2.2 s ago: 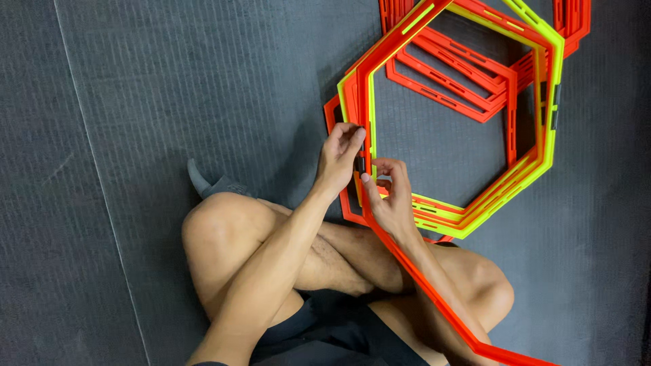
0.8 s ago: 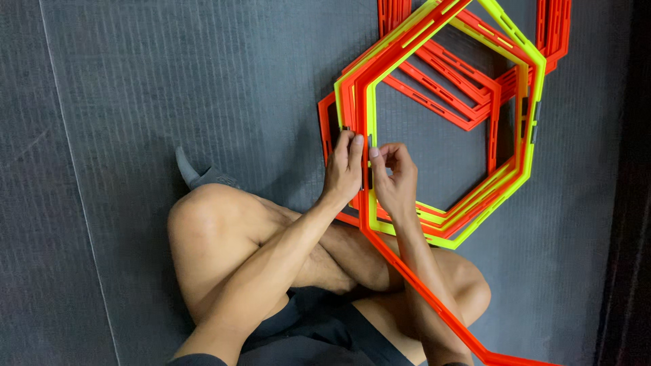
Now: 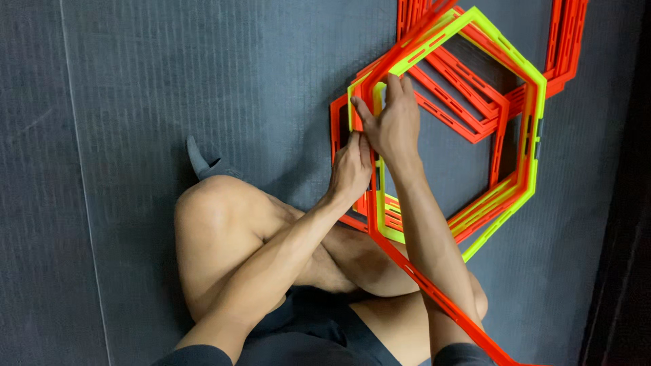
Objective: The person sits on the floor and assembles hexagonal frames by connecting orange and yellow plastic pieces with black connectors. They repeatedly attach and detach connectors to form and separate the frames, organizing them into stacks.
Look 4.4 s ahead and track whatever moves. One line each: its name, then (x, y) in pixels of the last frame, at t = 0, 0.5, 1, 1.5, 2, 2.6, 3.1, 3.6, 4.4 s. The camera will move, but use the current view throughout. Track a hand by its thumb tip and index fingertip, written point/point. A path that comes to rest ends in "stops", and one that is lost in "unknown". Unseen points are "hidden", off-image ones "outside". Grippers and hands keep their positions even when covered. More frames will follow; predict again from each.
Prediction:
orange hexagonal frame: (503, 163) (500, 160) (516, 152) (516, 141) (511, 177) (514, 168) (549, 170) (564, 200) outside
stack of linked yellow and orange hexagonal frames: (451, 134) (448, 134) (448, 138) (468, 157) (472, 134) (452, 131) (439, 131) (447, 143) (456, 141)
black connector clip: hidden hidden hidden hidden hidden (375, 166) (372, 160) (364, 156) (352, 150)
left hand: (362, 139)/(367, 142) (359, 141)/(370, 142) (360, 139)/(370, 147) (363, 133)/(368, 151) (371, 137)/(383, 144) (373, 134)/(376, 152) (360, 133)/(368, 128) (342, 114)/(345, 115) (86, 49)/(136, 74)
right hand: (353, 98)/(377, 85) (364, 90)/(377, 84) (345, 101)/(382, 59) (373, 74)/(375, 64) (388, 75)/(391, 62) (388, 67)/(388, 54) (442, 25)/(444, 11) (356, 137)/(353, 129) (349, 196)/(364, 177)

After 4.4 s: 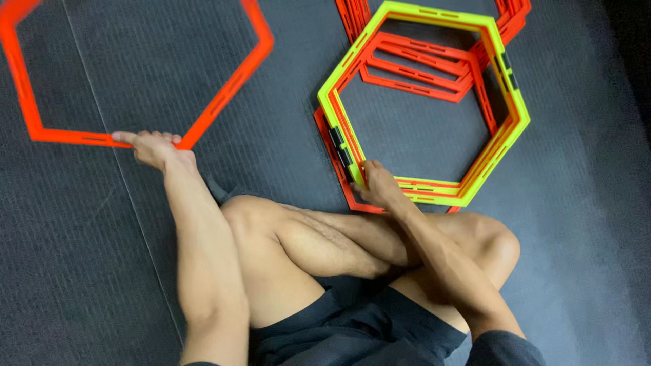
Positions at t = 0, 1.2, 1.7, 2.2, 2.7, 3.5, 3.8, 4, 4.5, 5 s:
orange hexagonal frame: (132, 36) (178, 64) stops
stack of linked yellow and orange hexagonal frames: (424, 105) (436, 98) (438, 96) (439, 100) (439, 94) (439, 96) (439, 95) (436, 97) (436, 91) (432, 92)
left hand: (115, 132)/(152, 139) (343, 123)/(335, 112) (354, 127)/(334, 111) (347, 123)/(336, 120) (349, 118)/(340, 114) (349, 123)/(345, 124) (358, 124)/(350, 117) (353, 128)/(336, 121) (336, 131)/(336, 116) (347, 128)/(344, 118)
right hand: (351, 187)/(360, 166) (350, 161)/(350, 162) (347, 156)/(348, 160) (344, 159)/(355, 161) (347, 145)/(360, 140) (350, 157)/(359, 148) (358, 157)/(354, 155) (353, 155)/(349, 159) (345, 155)/(354, 131) (361, 145)/(355, 129)

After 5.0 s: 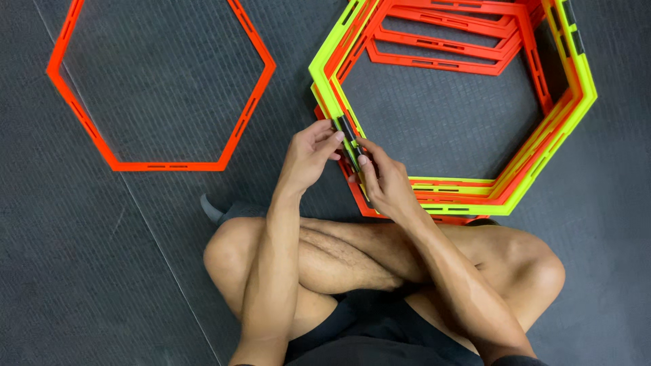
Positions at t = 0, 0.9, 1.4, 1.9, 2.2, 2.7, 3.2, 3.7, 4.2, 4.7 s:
stack of linked yellow and orange hexagonal frames: (453, 87) (450, 94) (451, 93) (455, 95) (454, 96) (454, 92) (456, 96) (467, 95) (466, 103) (469, 100)
black connector clip: (351, 143) (353, 154) (353, 153) (353, 151) (358, 160) (348, 150) (365, 166) (363, 166) (354, 159) (357, 160)
left hand: (346, 137)/(344, 122) (339, 142)/(343, 148) (341, 144)/(342, 150) (340, 144)/(347, 150) (353, 145)/(359, 150) (334, 135)/(344, 133) (361, 153)/(360, 142) (359, 160)/(363, 155) (362, 147)/(353, 136) (360, 142)/(350, 137)
right hand: (362, 160)/(355, 139) (344, 159)/(351, 140) (347, 159)/(350, 147) (347, 157)/(351, 130) (349, 159)/(349, 133) (341, 170)/(339, 151) (356, 165)/(365, 146) (355, 182)/(371, 149) (345, 168)/(363, 148) (349, 170)/(361, 147)

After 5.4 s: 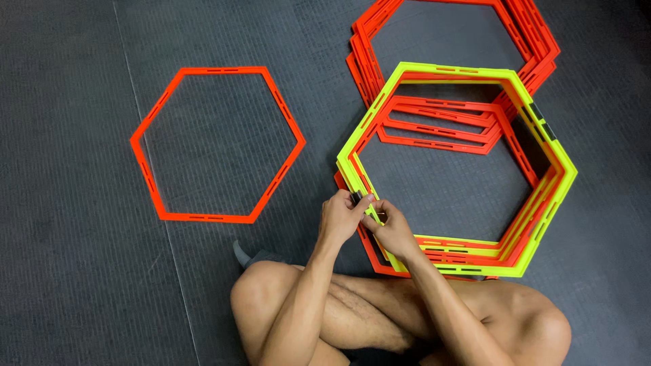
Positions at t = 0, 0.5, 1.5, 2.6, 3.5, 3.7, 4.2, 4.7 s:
stack of linked yellow and orange hexagonal frames: (457, 168) (452, 166) (453, 167) (445, 171) (406, 186) (403, 186) (406, 182) (413, 180)
black connector clip: (364, 205) (360, 202) hidden (369, 224) (362, 245) (363, 247) (361, 246) (361, 237)
left hand: (371, 198)/(357, 203) (356, 189)/(353, 190) (372, 185)/(366, 195) (369, 189)/(357, 208) (347, 196)/(346, 223) (347, 195)/(353, 217) (347, 193)/(354, 213) (342, 188)/(356, 206)
right hand: (361, 216)/(367, 211) (365, 203)/(364, 202) (367, 203)/(369, 213) (371, 246)/(381, 219) (362, 259)/(375, 245) (365, 256)/(377, 243) (359, 256)/(371, 243) (365, 250)/(371, 237)

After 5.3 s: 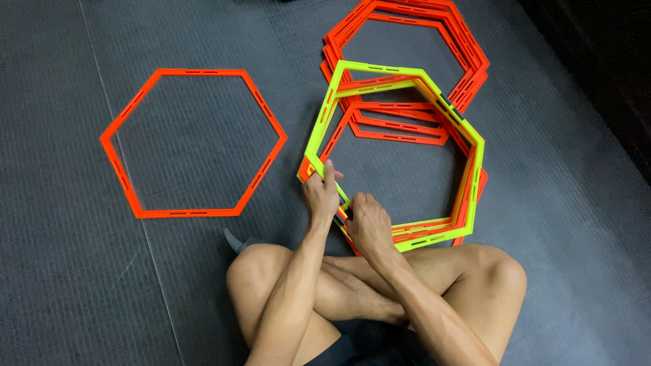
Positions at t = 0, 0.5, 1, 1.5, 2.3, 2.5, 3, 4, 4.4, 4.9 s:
stack of linked yellow and orange hexagonal frames: (393, 155) (391, 156) (389, 151) (383, 147) (387, 141) (385, 142) (391, 143) (415, 151) (413, 153) (412, 161)
black connector clip: (347, 208) (345, 204) (343, 198) (352, 209) (347, 193) (339, 195) (328, 194) (332, 186) (333, 195) (328, 196)
left hand: (331, 164)/(343, 178) (325, 164)/(342, 177) (323, 164)/(340, 174) (327, 165)/(341, 170) (341, 171)/(332, 173) (335, 179)/(329, 177) (325, 186)/(324, 184) (327, 172)/(313, 164) (328, 173)/(317, 171) (325, 183)/(319, 186)
right hand: (350, 224)/(356, 210) (352, 219)/(355, 207) (356, 207)/(357, 203) (356, 224)/(362, 210) (354, 207)/(358, 195) (342, 206)/(350, 190) (336, 196)/(329, 195) (337, 190)/(337, 182) (329, 197)/(337, 178) (331, 197)/(326, 192)

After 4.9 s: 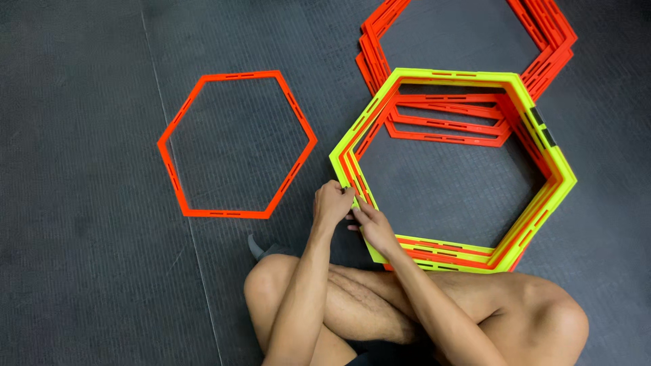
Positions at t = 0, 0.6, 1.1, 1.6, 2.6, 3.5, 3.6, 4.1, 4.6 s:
right hand: (356, 206)/(354, 198) (345, 218)/(352, 195) (354, 210)/(354, 190) stops

